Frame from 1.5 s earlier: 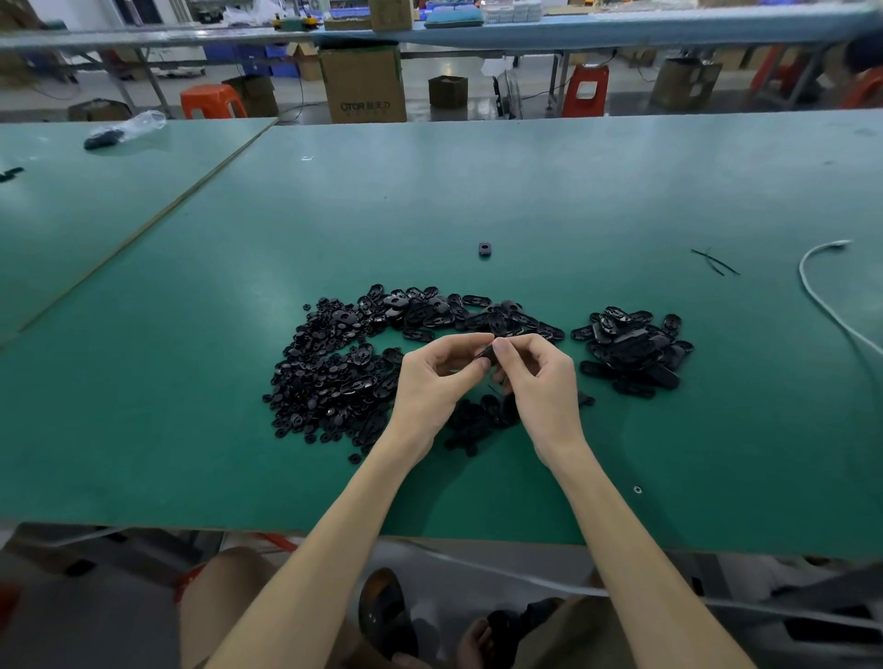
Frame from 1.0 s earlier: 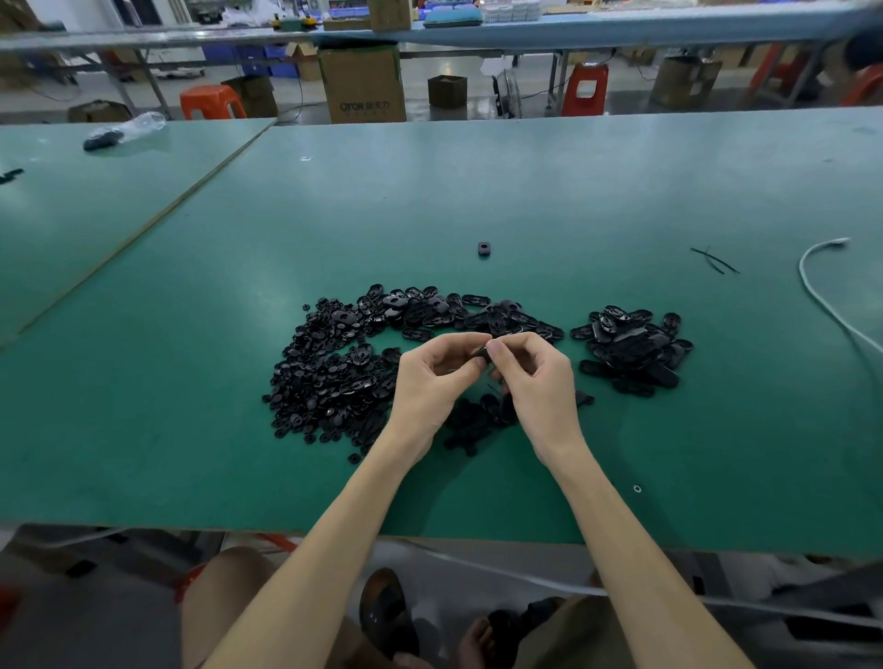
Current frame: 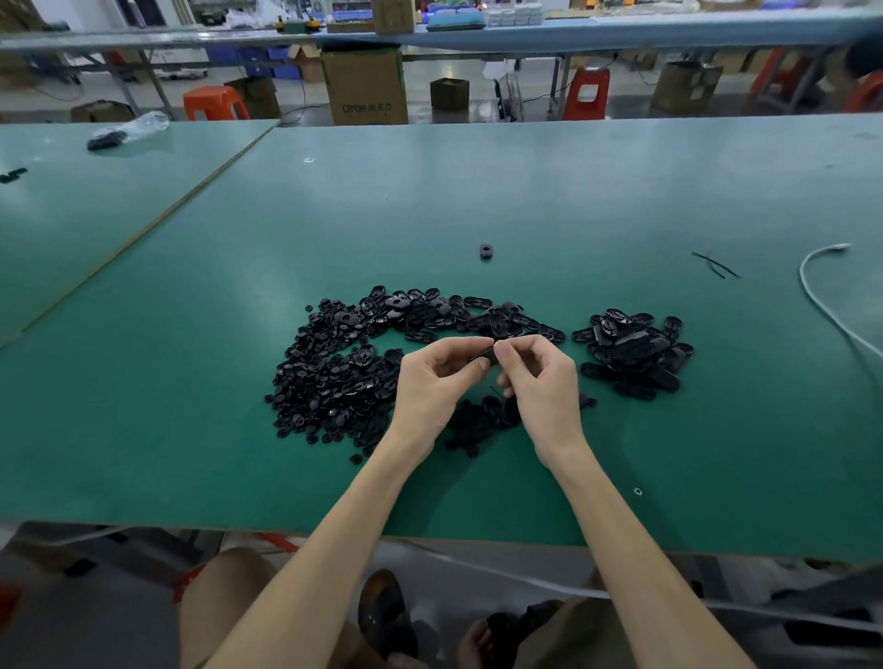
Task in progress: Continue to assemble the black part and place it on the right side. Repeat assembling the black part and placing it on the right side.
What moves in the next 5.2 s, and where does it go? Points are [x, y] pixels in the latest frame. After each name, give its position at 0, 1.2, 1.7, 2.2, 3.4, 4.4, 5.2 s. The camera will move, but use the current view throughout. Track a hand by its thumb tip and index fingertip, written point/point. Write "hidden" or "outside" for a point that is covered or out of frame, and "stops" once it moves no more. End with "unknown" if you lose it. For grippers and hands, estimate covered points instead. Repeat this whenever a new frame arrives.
black oval plastic part: [490, 353] hidden [608, 303] stops
left hand: [485, 364]/[487, 344] [620, 318]/[631, 291] [437, 332]/[424, 321] [465, 337]/[442, 333] [466, 360]/[450, 356] [470, 348]/[470, 342] [476, 352]/[476, 348]
right hand: [499, 344]/[498, 353] [525, 355]/[503, 346] [503, 356]/[497, 346] [504, 344]/[493, 348] [489, 358]/[491, 338] [489, 359]/[493, 339] [486, 351]/[487, 353]

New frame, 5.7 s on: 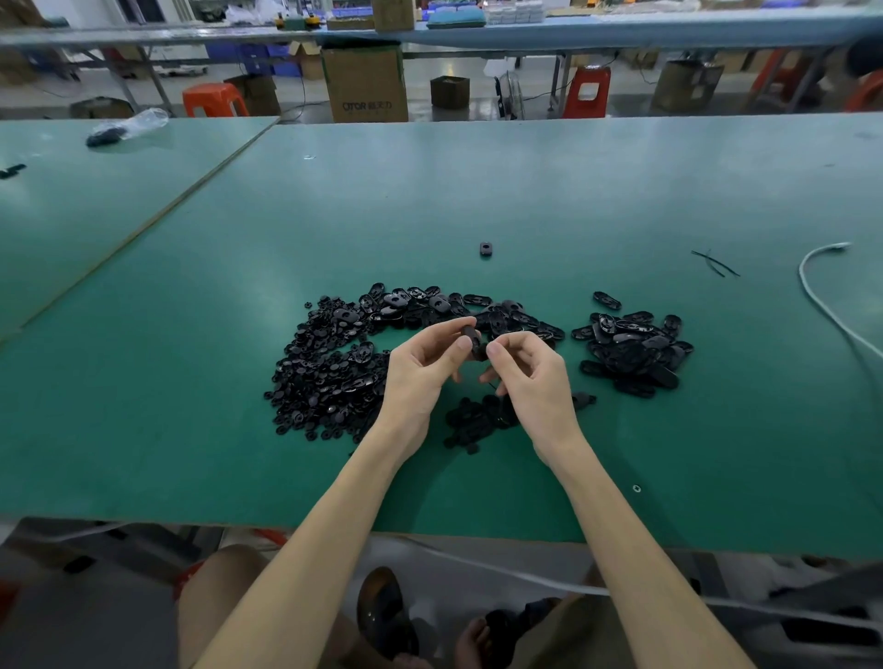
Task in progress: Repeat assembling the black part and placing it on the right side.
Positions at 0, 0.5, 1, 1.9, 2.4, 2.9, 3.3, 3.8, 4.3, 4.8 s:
left hand: [469, 340]/[471, 321] [454, 337]/[464, 316] [453, 335]/[467, 327] [478, 351]/[480, 337] [482, 351]/[484, 337] [477, 355]/[486, 337] [484, 358]/[483, 346] [485, 360]/[485, 348] stops

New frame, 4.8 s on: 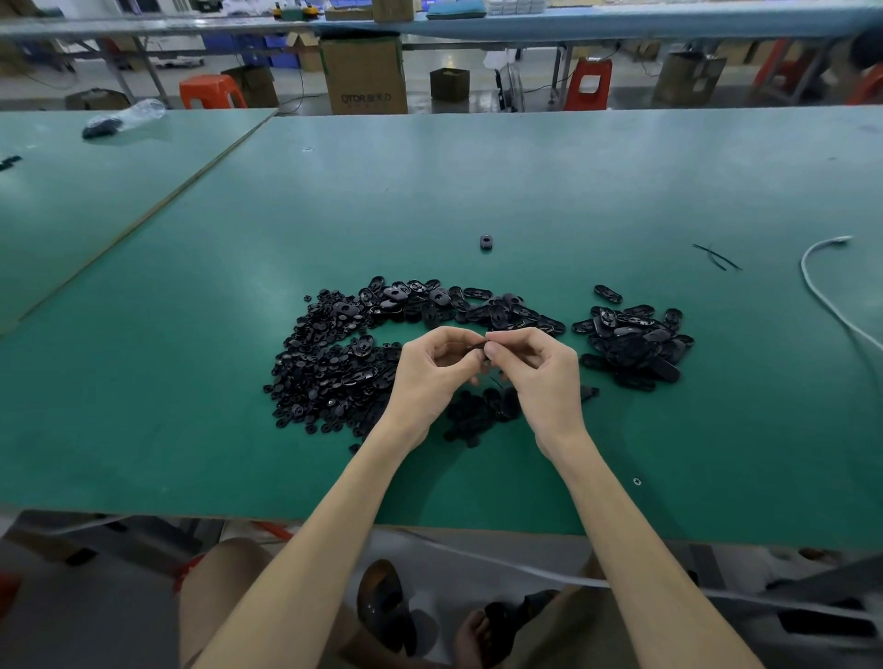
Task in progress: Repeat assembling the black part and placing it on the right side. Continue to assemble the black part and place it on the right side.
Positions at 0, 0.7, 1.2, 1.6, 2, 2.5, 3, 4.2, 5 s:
black oval plastic part: [483, 345] [486, 346] [513, 305] [636, 321] hidden hidden hidden hidden hidden
left hand: [480, 357]/[482, 347] [480, 357]/[480, 345] [507, 311]/[512, 302] [621, 315]/[627, 299] [501, 303]/[519, 300] [430, 323]/[431, 310] [465, 320]/[469, 318] [451, 344]/[448, 348] [455, 345]/[459, 336]
right hand: [487, 349]/[488, 341] [490, 347]/[493, 341] [510, 342]/[505, 325] [519, 352]/[509, 338] [498, 352]/[493, 340] [494, 351]/[494, 339] [490, 341]/[491, 331] stops

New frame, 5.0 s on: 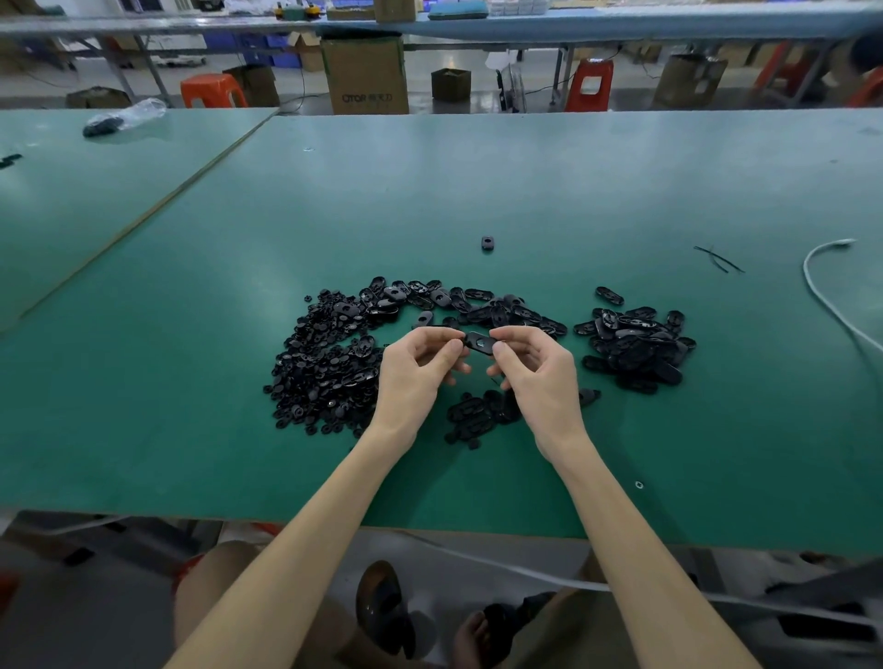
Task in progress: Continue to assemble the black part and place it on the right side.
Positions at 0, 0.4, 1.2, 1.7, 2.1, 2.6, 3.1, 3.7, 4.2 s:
black oval plastic part: [479, 343] [480, 348] [469, 350] [468, 354] [467, 347] [459, 346] [477, 347] [470, 350] [463, 353]
left hand: [457, 346]/[460, 338] [465, 349]/[465, 342] [464, 354]/[452, 336] [465, 356]/[455, 339] [467, 346]/[456, 333] [461, 341]/[460, 325] [477, 355]/[475, 339] [467, 358]/[477, 337] [463, 361]/[474, 341]
right hand: [498, 345]/[492, 336] [494, 350]/[488, 339] [486, 354]/[478, 345] [483, 353]/[475, 346] [485, 355]/[478, 344] [475, 355]/[473, 353] [486, 347]/[481, 349] [481, 347]/[481, 352] [476, 354]/[476, 357]

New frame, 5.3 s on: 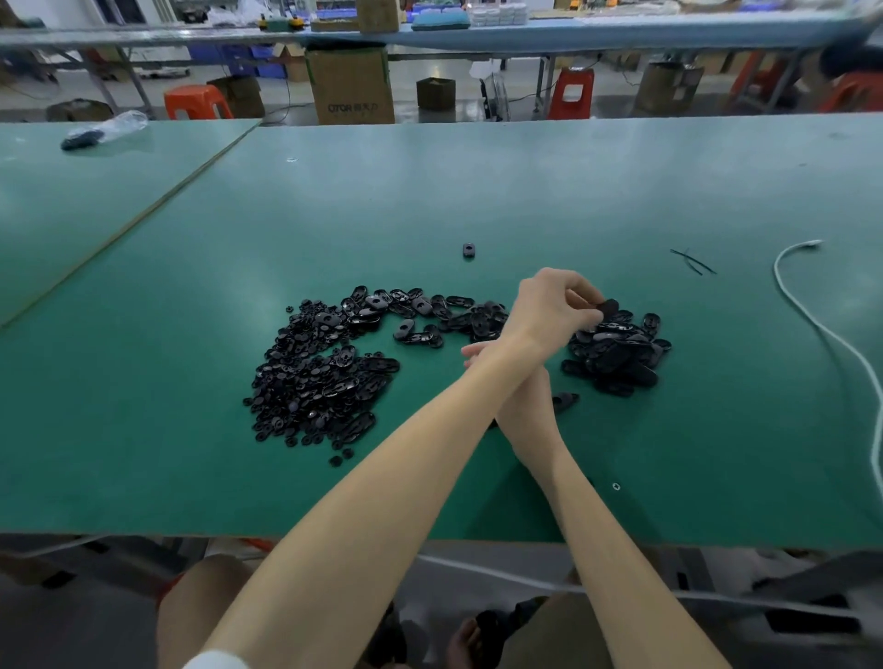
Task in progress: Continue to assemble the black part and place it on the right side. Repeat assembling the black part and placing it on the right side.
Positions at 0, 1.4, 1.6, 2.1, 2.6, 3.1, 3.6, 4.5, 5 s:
left hand: [593, 317]/[593, 305] [450, 353]/[448, 350] [432, 350]/[434, 351] [358, 375]/[360, 369] [340, 345]/[346, 349] [375, 384]/[369, 382] [426, 352]/[419, 356] [427, 340]/[429, 338] [449, 335]/[444, 334]

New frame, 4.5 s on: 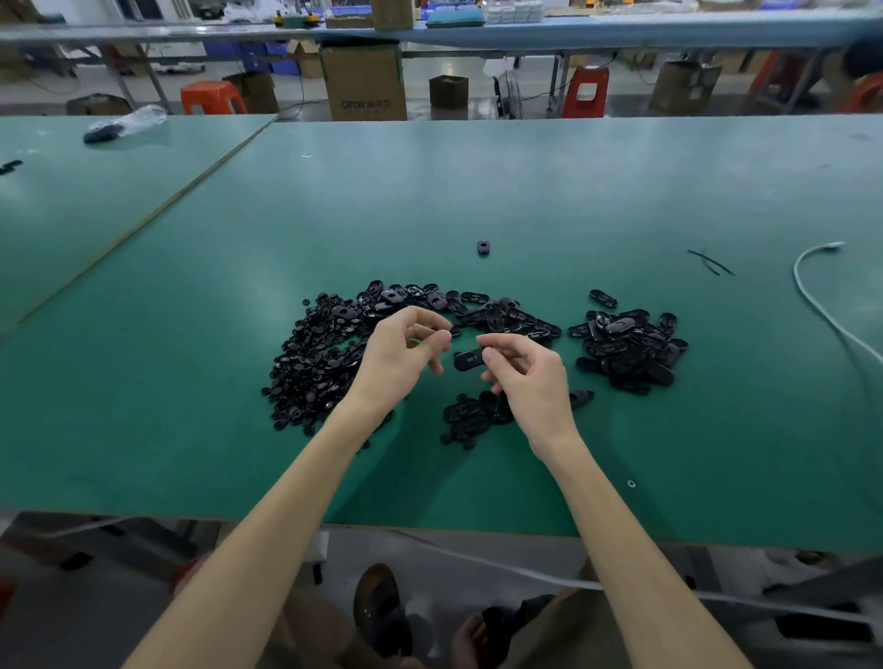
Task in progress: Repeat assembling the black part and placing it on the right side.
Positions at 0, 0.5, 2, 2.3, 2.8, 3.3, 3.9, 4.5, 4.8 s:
black oval plastic part: [469, 359] [478, 339] [471, 341] [473, 338] [475, 342] [479, 344] [467, 351] [476, 344] [518, 306]
left hand: [444, 334]/[445, 332] [466, 330]/[461, 328] [472, 340]/[456, 331] [473, 343]/[466, 331] [475, 351]/[484, 324] [478, 353]/[481, 332] [466, 358]/[480, 339] [470, 353]/[479, 333] [512, 311]/[528, 293]

